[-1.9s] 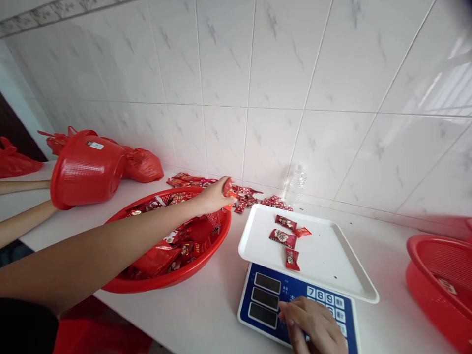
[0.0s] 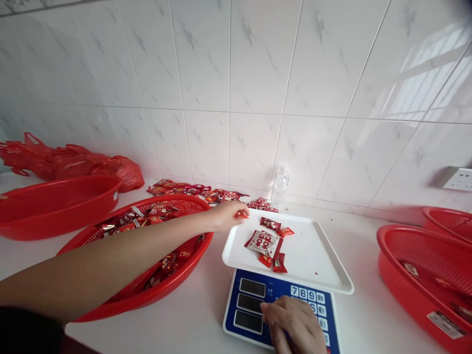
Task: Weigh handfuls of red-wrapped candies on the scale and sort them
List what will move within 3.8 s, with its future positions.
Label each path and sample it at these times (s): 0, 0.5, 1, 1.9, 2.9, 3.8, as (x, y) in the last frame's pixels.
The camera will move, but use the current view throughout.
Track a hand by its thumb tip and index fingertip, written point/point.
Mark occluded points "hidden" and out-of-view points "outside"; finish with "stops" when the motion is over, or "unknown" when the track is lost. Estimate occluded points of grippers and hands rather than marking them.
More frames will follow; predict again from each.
bunch of red-wrapped candies: (269, 244) (276, 247) (279, 228) (296, 235) (273, 240) (287, 227)
left hand: (245, 220)/(249, 218) (279, 270)/(291, 230) (285, 222)/(284, 214) (304, 247)/(298, 237) (276, 250)/(271, 231) (288, 234)/(281, 226)

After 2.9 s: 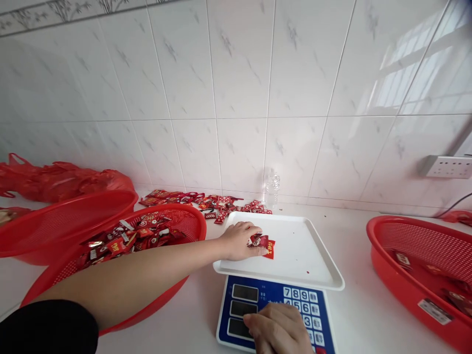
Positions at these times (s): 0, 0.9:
bunch of red-wrapped candies: (262, 244) (275, 229)
left hand: (267, 253)/(264, 234) (279, 236)/(272, 229)

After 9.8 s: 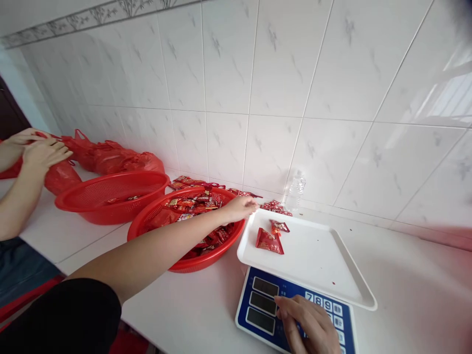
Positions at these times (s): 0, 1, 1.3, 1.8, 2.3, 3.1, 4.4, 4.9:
bunch of red-wrapped candies: (271, 238) (271, 238) (271, 238) (287, 240) (278, 235) (273, 242) (268, 233) (272, 232)
small handful of dark red candies: hidden (226, 208) (248, 203) (284, 229) hidden hidden hidden hidden
left hand: (259, 208)/(258, 210) (227, 217)/(230, 209) (252, 215)/(251, 208) (294, 251)/(291, 223) (252, 255)/(254, 237) (250, 252)/(252, 231) (254, 259)/(259, 242) (253, 255)/(258, 240)
right hand: (288, 310)/(277, 305) (289, 307)/(277, 303) (288, 309)/(277, 304) (287, 308)/(276, 303) (290, 283)/(282, 278) (263, 237)/(266, 218) (271, 233)/(277, 233) (276, 233)/(285, 232)

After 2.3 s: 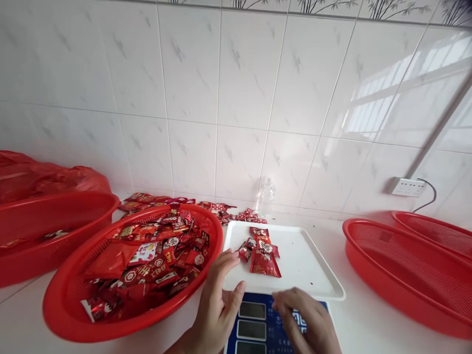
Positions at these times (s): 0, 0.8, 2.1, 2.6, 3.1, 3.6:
bunch of red-wrapped candies: (262, 254) (257, 260) (249, 250) (253, 249) (244, 248) (259, 243)
left hand: (237, 284)/(238, 262) (234, 281)/(235, 255) (240, 288)/(244, 267) (238, 284)/(242, 265) (233, 279)/(238, 261) (234, 272)/(234, 255)
right hand: (281, 306)/(273, 304) (246, 258)/(245, 235) (253, 250)/(258, 248) (258, 249)/(265, 245) (236, 257)/(242, 243) (251, 249)/(261, 241)

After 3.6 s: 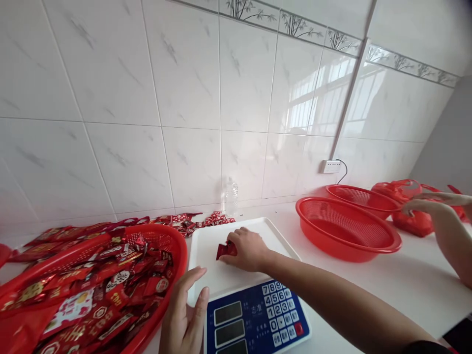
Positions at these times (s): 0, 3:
left hand: (203, 292)/(201, 272) (201, 244)/(199, 237)
right hand: (220, 259)/(230, 247) (263, 328)/(258, 325)

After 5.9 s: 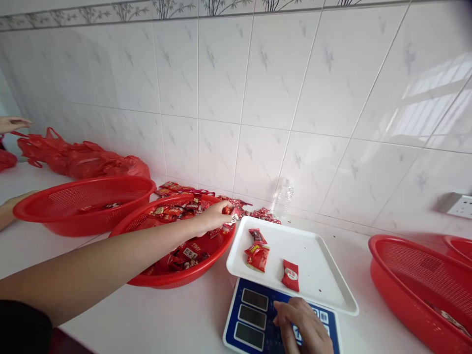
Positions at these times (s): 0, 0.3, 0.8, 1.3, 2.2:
bunch of red candy packets: (257, 253) (257, 253) (263, 254) (283, 260) (269, 252)
small handful of red candies: (230, 213) (254, 236) hidden hidden hidden
red candy packet with white label: (291, 275) (291, 275) (291, 275) (305, 278) (285, 265)
left hand: (233, 223)/(237, 215) (252, 246)/(264, 240) (275, 258)/(271, 231) (295, 274)/(289, 248) (251, 284)/(262, 281)
right hand: (283, 314)/(275, 310) (285, 315)/(276, 308) (286, 317)/(277, 310) (304, 282)/(304, 268) (283, 288)/(277, 276)

